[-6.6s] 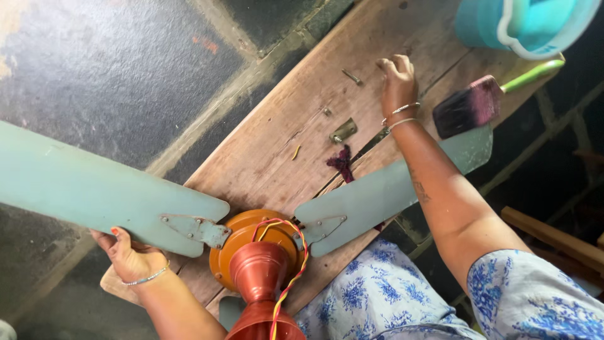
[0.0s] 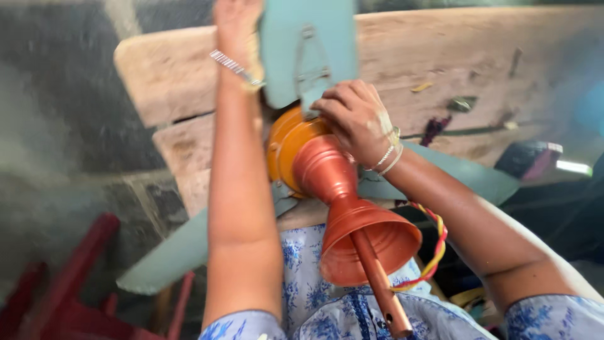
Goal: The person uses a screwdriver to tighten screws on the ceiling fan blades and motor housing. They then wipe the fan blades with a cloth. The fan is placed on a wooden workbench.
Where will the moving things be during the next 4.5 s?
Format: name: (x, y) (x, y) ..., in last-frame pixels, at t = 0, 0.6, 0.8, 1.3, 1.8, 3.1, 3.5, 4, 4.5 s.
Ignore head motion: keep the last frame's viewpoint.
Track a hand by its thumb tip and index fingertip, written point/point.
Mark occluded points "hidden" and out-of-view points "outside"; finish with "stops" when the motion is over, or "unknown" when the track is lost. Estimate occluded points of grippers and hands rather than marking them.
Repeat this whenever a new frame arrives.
ceiling fan with orange motor and pale blue blades: (311, 156) (314, 169) (321, 158) (345, 150) (353, 147) (339, 120) (339, 115) (349, 135) (306, 130)
green-handled screwdriver: hidden hidden hidden hidden hidden hidden (471, 149) (477, 158) (468, 203)
right hand: (333, 126)/(326, 109) (461, 184)/(461, 181) (467, 201)/(466, 199) (423, 227)/(421, 224) (413, 226)/(411, 222) (503, 166)/(502, 161) (486, 124)/(489, 118) (478, 148)/(478, 144) (467, 179)/(462, 170)

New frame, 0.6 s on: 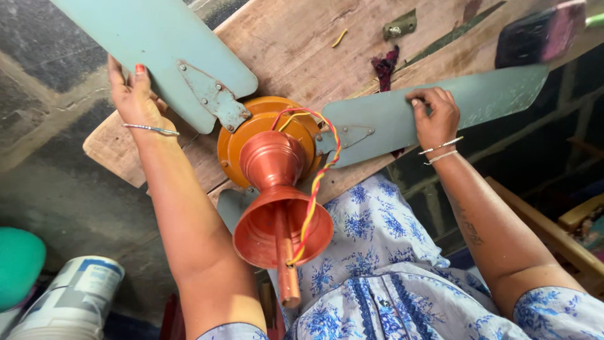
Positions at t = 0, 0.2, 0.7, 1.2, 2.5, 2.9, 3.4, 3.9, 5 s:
ceiling fan with orange motor and pale blue blades: (270, 151) (272, 138) (287, 121) (293, 115) (259, 96) (257, 92) (267, 106) (256, 119) (271, 73)
green-handled screwdriver: hidden hidden hidden hidden hidden (433, 53) (444, 59) (430, 116) (334, 125)
left hand: (141, 63)/(108, 43) (160, 72)/(131, 52) (175, 102)/(141, 79) (189, 239)/(190, 224) (403, 73)/(398, 46) (405, 72)/(402, 50) (381, 126)/(377, 116) (315, 158)/(301, 157) (309, 117)/(305, 113)
right hand: (416, 99)/(413, 95) (436, 114)/(431, 112) (412, 163)/(407, 160) (402, 166)/(398, 162) (469, 53)/(464, 49) (430, 17)/(430, 8) (441, 48)/(439, 44) (412, 90)/(403, 83) (318, 123)/(306, 125)

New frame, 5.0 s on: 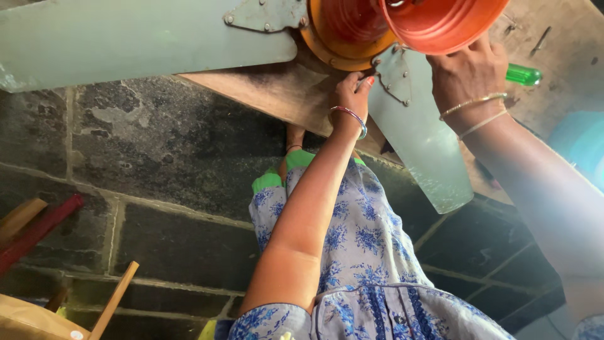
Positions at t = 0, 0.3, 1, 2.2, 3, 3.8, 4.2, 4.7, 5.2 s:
ceiling fan with orange motor and pale blue blades: (354, 21) (355, 17) (364, 10) (364, 10) (375, 6) (376, 1) (376, 2) (376, 6) (379, 1)
green-handled screwdriver: (481, 68) (471, 59) (438, 68) (454, 78) (447, 66) (420, 92) (432, 81) (437, 80) (427, 76)
right hand: (444, 61)/(430, 51) (439, 57)/(429, 49) (425, 65)/(422, 67) (412, 72)/(411, 64) (416, 73)/(410, 57) (397, 71)/(393, 81) (416, 80)/(413, 67) (422, 84)/(420, 76) (413, 75)/(417, 76)

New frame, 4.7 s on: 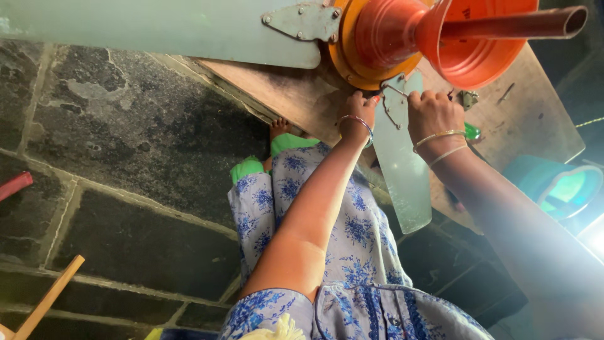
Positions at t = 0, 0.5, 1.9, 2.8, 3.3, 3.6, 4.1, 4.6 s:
ceiling fan with orange motor and pale blue blades: (379, 38) (384, 33) (387, 5) (377, 3) outside outside outside outside
green-handled screwdriver: (436, 113) (422, 108) (386, 72) (377, 73) (390, 31) (389, 28) (389, 46) (391, 32)
left hand: (378, 97)/(365, 101) (378, 96)/(365, 98) outside outside stops
right hand: (421, 114)/(420, 107) (409, 105)/(412, 107) (360, 77)/(364, 57) (352, 64)/(355, 60) (365, 39)/(359, 16) (365, 36)/(360, 16) (367, 38)/(370, 38) (370, 27)/(364, 25)

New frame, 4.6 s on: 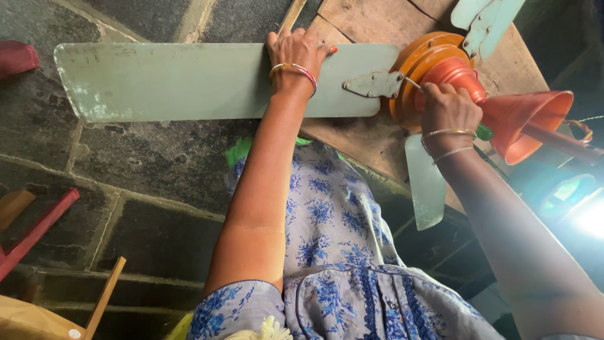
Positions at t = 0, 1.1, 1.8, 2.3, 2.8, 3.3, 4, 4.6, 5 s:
ceiling fan with orange motor and pale blue blades: (438, 80) (441, 81) (446, 84) (421, 91) (420, 90) (414, 92) (413, 93) stops
green-handled screwdriver: (448, 108) (419, 131) (525, 110) (510, 105) (496, 111) (509, 98) (504, 97) (481, 109) (508, 95)
left hand: (333, 45)/(313, 44) (331, 47)/(312, 43) outside (455, 19)/(452, 4) (457, 14)/outside (452, 15)/outside stops
right hand: (431, 101)/(426, 98) (420, 111)/(411, 111) (536, 81)/(528, 75) (529, 70)/(517, 54) (509, 75)/(501, 68) (523, 62)/(513, 54) (519, 68)/(510, 48) (503, 67)/(497, 71) (520, 65)/(509, 48)

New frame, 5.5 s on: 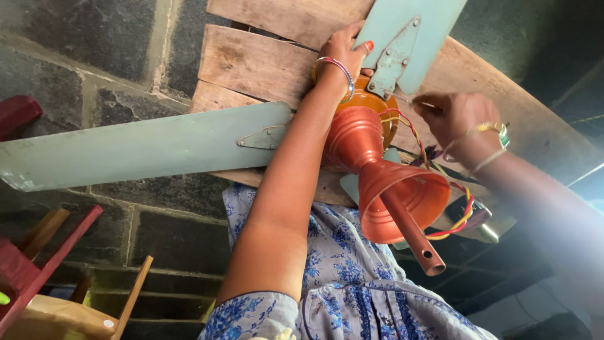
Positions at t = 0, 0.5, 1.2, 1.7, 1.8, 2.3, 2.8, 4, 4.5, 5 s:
ceiling fan with orange motor and pale blue blades: (355, 126) (357, 126) (341, 129) (393, 167) stops
green-handled screwdriver: (453, 116) (445, 101) (427, 142) (430, 173) (439, 184) stops
metal mounting clamp: hidden hidden (432, 151) (432, 151) (432, 151) (432, 151) (432, 151) (335, 107) (355, 64) (362, 48)
long metal bolt: (506, 131) (506, 131) (506, 131) (506, 131) (506, 131) (506, 131) hidden hidden (412, 245) (423, 248)
left hand: (373, 42)/(369, 18) (374, 42)/(370, 20) (341, 48)/(335, 26) (345, 77)/(344, 58) (352, 81)/(350, 63) (440, 89)/(440, 76) (537, 130)/(546, 116) (390, 331)/(396, 307) (428, 320)/(438, 293) (445, 282)/(473, 269)
right hand: (421, 105)/(419, 99) (413, 106)/(405, 85) (417, 135)/(419, 127) (445, 170)/(453, 160) (469, 169)/(479, 160) (496, 161)/(490, 166) (460, 173)/(460, 170) (424, 329)/(414, 317) (420, 282)/(414, 270) (440, 285)/(437, 275)

